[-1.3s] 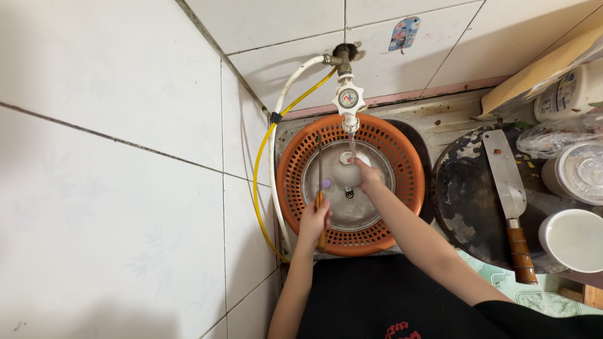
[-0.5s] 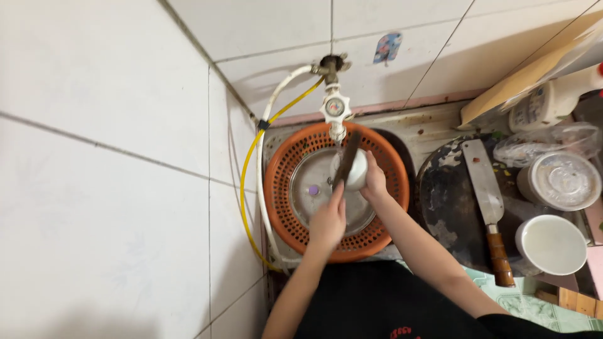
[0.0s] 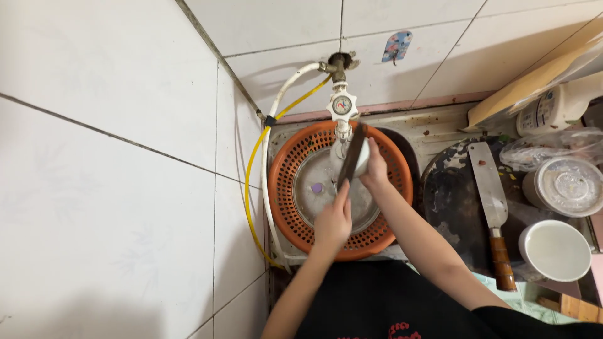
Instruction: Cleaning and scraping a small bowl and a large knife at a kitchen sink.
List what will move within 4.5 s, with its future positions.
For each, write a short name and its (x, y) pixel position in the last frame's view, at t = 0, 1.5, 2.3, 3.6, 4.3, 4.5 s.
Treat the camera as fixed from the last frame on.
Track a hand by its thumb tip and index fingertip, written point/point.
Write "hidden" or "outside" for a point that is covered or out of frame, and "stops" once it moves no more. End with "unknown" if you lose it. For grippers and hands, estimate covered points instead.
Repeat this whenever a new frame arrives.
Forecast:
dark-bladed knife with orange wooden handle: (349, 169) (339, 171) (347, 176) (335, 182) (330, 173) (324, 171)
small white bowl: (352, 158) (351, 162) (362, 153) (361, 182) (351, 180) (346, 170)
left hand: (348, 199)/(345, 180) (345, 194)/(345, 172) (347, 211)/(346, 187) (340, 201)/(330, 176) (334, 200)/(321, 181) (329, 205)/(316, 188)
right hand: (372, 141)/(359, 142) (370, 143)/(357, 143) (377, 136)/(364, 137) (343, 187)/(353, 187) (351, 183)/(353, 177) (367, 155)/(356, 157)

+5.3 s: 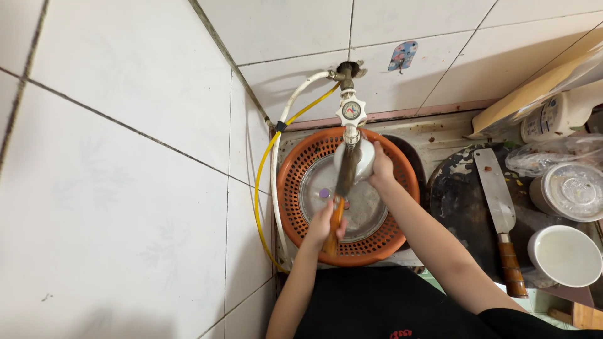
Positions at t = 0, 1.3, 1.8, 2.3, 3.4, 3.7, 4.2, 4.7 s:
dark-bladed knife with orange wooden handle: (342, 190) (335, 191) (334, 191) (316, 202) (330, 201) (315, 204) (337, 175) (333, 190)
small white bowl: (357, 159) (378, 159) (359, 176) (357, 169) (365, 167) (349, 167) stops
left hand: (327, 200)/(347, 204) (328, 219)/(325, 202) (323, 196)/(335, 205) (317, 215)/(312, 207) (334, 209)/(331, 199) (304, 215)/(313, 220) (341, 198)/(325, 176) (333, 223)/(322, 199)
right hand: (378, 142)/(366, 145) (391, 137)/(379, 143) (371, 149)/(364, 156) (341, 185)/(348, 179) (372, 151)/(367, 155) (340, 184)/(342, 177) (344, 173)/(342, 174) (352, 139)/(358, 95)

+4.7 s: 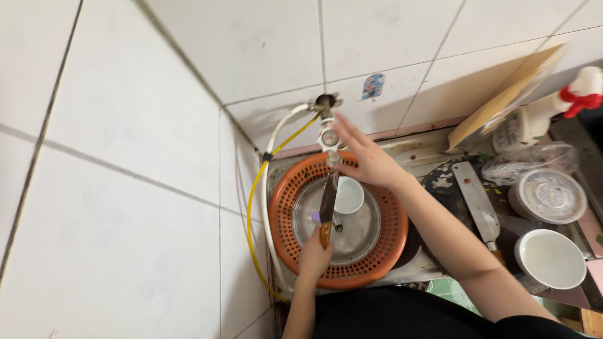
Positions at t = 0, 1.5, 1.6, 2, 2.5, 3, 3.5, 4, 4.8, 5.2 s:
dark-bladed knife with orange wooden handle: (327, 212) hidden (334, 227) (371, 217) (350, 189) (338, 190) (352, 198) (351, 215) (340, 217) (363, 216)
black and brown scrubbing cloth: hidden outside outside (565, 228) (350, 206) (347, 193) (356, 201) (357, 198) (387, 175) (386, 194)
right hand: (338, 162)/(339, 122) outside outside (585, 236)/(584, 213) (347, 216)/(346, 205) (351, 199)/(348, 198) (352, 201)/(350, 202) (350, 188)/(352, 196) (402, 172)/(379, 168) (396, 190)/(380, 189)

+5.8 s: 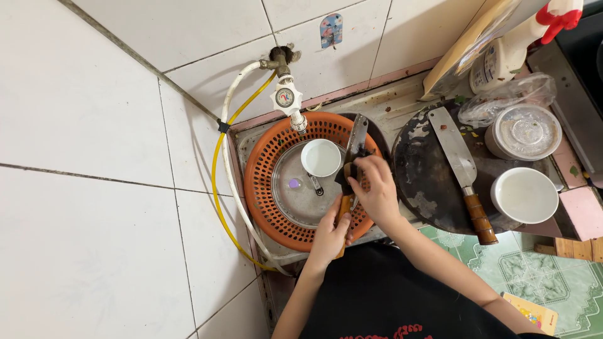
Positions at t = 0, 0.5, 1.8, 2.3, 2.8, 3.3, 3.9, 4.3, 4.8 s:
dark-bladed knife with orange wooden handle: (351, 181) (348, 184) (338, 179) (344, 189) (323, 189) (325, 174) (329, 183) (343, 193) (338, 197)
black and brown scrubbing cloth: (352, 169) (348, 171) (344, 126) (357, 113) (387, 146) (356, 162) (325, 179) (345, 135) (341, 141)
left hand: (349, 214)/(343, 194) (350, 216)/(341, 194) (343, 212)/(331, 190) (343, 229)/(334, 205) (319, 230)/(311, 208) (332, 212)/(321, 199) (338, 210)/(329, 192) (349, 218)/(342, 200) (346, 221)/(338, 202)
right hand: (350, 180)/(360, 161) (347, 175)/(351, 170) (342, 133)/(346, 132) (362, 115)/(365, 115) (400, 131)/(384, 129) (358, 176)/(363, 156) (332, 180)/(328, 171) (349, 136)/(347, 129) (345, 149)/(342, 142)

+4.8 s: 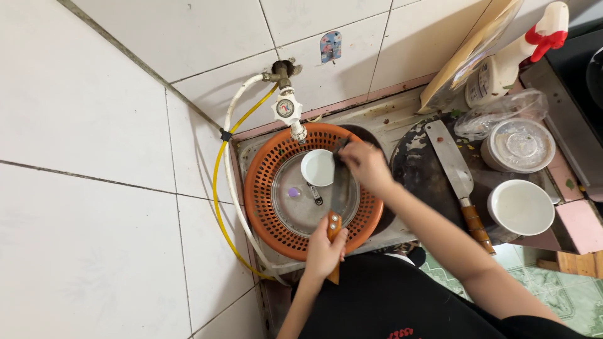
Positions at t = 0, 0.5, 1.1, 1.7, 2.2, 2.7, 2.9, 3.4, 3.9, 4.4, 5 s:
dark-bladed knife with orange wooden handle: (338, 207) (327, 195) (341, 203) (345, 199) (338, 194) (332, 192) (337, 193) (312, 184) (299, 210) (305, 194) (300, 187)
black and brown scrubbing cloth: (341, 152) (371, 153) (363, 144) (362, 147) (343, 173) (336, 195) (341, 196) (397, 148) (371, 128) stops
left hand: (346, 231)/(339, 212) (335, 234)/(327, 210) (347, 225)/(342, 208) (350, 225)/(343, 204) (346, 220)/(345, 207) (341, 218)/(340, 206) (344, 221)/(341, 205) (319, 216)/(307, 196) (306, 230)/(304, 215) (310, 213)/(309, 199) (307, 206)/(305, 196)
right hand: (345, 159)/(342, 152) (381, 143)/(373, 140) (383, 136)/(374, 130) (364, 147)/(360, 145) (346, 177)/(343, 177) (339, 201)/(336, 199) (342, 205)/(340, 203) (391, 151)/(400, 151) (285, 131)/(290, 82) (307, 127)/(317, 93) (475, 205)/(534, 184)

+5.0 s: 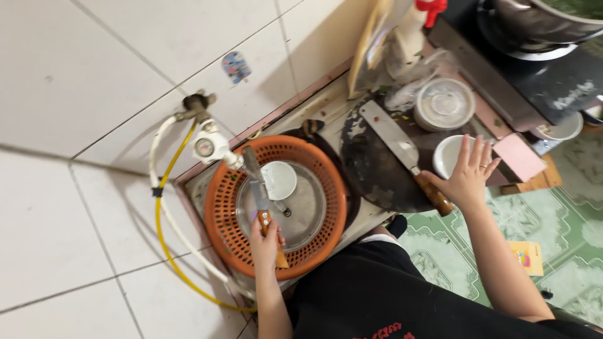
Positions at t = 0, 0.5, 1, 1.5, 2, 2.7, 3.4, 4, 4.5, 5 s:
dark-bladed knife with orange wooden handle: (262, 205) (275, 208) (274, 195) (260, 187) (258, 195) (256, 196) (247, 206) (262, 179) (276, 194) (280, 228)
white bowl: (458, 158) (385, 168) (285, 172) (278, 178) (278, 179) (277, 181) (275, 182) (278, 171) (284, 159) (283, 153)
left hand: (275, 222)/(270, 212) (285, 229)/(268, 212) (286, 225)/(272, 209) (268, 197)/(251, 186) (254, 203)/(264, 194) (257, 195)/(240, 193) (248, 202)/(238, 194) (271, 197)/(267, 207) (287, 214)/(285, 220) (285, 242)/(286, 240)
right hand: (423, 171)/(465, 137) (410, 147)/(389, 148) (289, 149)/(282, 152) (280, 160)/(275, 165) (278, 154)/(270, 160) (279, 158)/(273, 162) (277, 161)/(273, 166) (277, 152)/(274, 158) (280, 142)/(277, 147) (286, 133)/(281, 137)

